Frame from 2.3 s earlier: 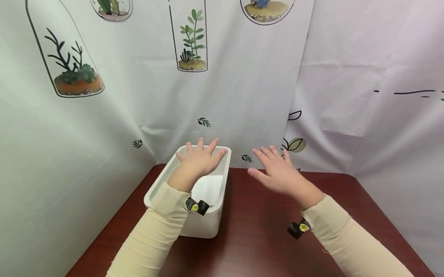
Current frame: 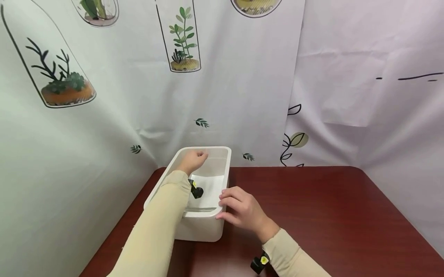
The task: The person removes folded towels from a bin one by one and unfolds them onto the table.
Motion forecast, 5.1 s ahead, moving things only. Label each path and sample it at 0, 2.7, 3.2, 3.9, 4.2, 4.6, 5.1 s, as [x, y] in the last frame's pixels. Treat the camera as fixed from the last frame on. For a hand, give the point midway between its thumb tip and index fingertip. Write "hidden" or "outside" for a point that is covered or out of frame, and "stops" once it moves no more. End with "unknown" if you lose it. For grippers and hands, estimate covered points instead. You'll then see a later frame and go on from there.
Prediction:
white towel: [207, 192] [207, 192] [217, 194] stops
left hand: [203, 155] [203, 181] [205, 181] [204, 182] [203, 182] [201, 180] [204, 175]

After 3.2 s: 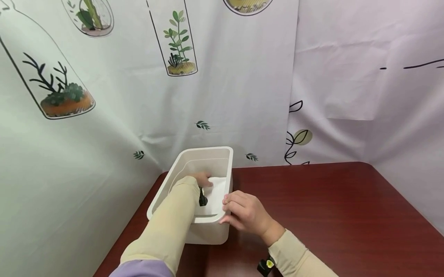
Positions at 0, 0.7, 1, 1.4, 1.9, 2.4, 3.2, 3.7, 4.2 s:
white towel: [212, 196] [211, 197] [211, 197] [210, 196] [209, 193] [208, 188] [203, 179] [201, 174] [200, 170]
left hand: [208, 184] [207, 184] [206, 184] [203, 183] [206, 177] [204, 170] [198, 162] [196, 157] [194, 151]

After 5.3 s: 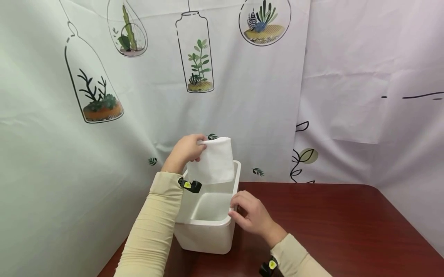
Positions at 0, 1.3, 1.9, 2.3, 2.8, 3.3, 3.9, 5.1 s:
white towel: [213, 161] [221, 155] [239, 158] [255, 160] [266, 173] [276, 192] [280, 214] [280, 223]
left hand: [203, 146] [212, 137] [227, 141] [239, 142] [252, 154] [262, 173] [267, 194] [265, 205]
right hand: [226, 211] [234, 128] [252, 134] [267, 137] [283, 150] [294, 169] [298, 194] [291, 203]

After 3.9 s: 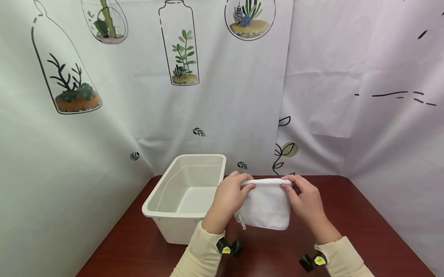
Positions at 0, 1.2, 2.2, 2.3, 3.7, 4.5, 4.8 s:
white towel: [265, 205] [264, 214] [260, 209] stops
left hand: [253, 187] [250, 197] [238, 187] [237, 188] [227, 198] stops
right hand: [281, 185] [274, 195] [275, 192] [274, 193] [239, 223] [245, 217] [250, 209]

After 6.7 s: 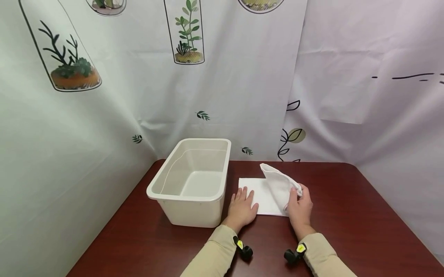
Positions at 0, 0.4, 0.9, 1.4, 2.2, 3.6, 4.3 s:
white towel: [272, 193] [276, 196] [281, 197] [285, 197] [288, 198] [291, 197] [288, 194]
right hand: [295, 188] [307, 189] [319, 191] [330, 196] [340, 212] [265, 198] [286, 189]

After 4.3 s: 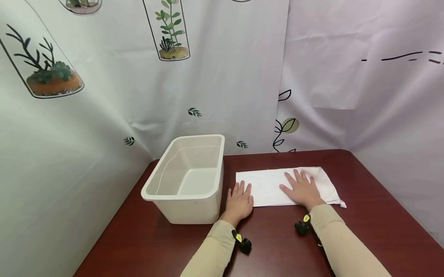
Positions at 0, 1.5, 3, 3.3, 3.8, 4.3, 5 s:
white towel: [284, 186] [285, 195] [290, 206] [289, 206] [289, 207] [291, 208] [292, 202]
left hand: [248, 192] [250, 204] [246, 217] [246, 216] [245, 213] [243, 205] [243, 180]
right hand: [282, 181] [327, 199] [338, 224] [338, 226] [342, 227] [344, 207] [339, 174]

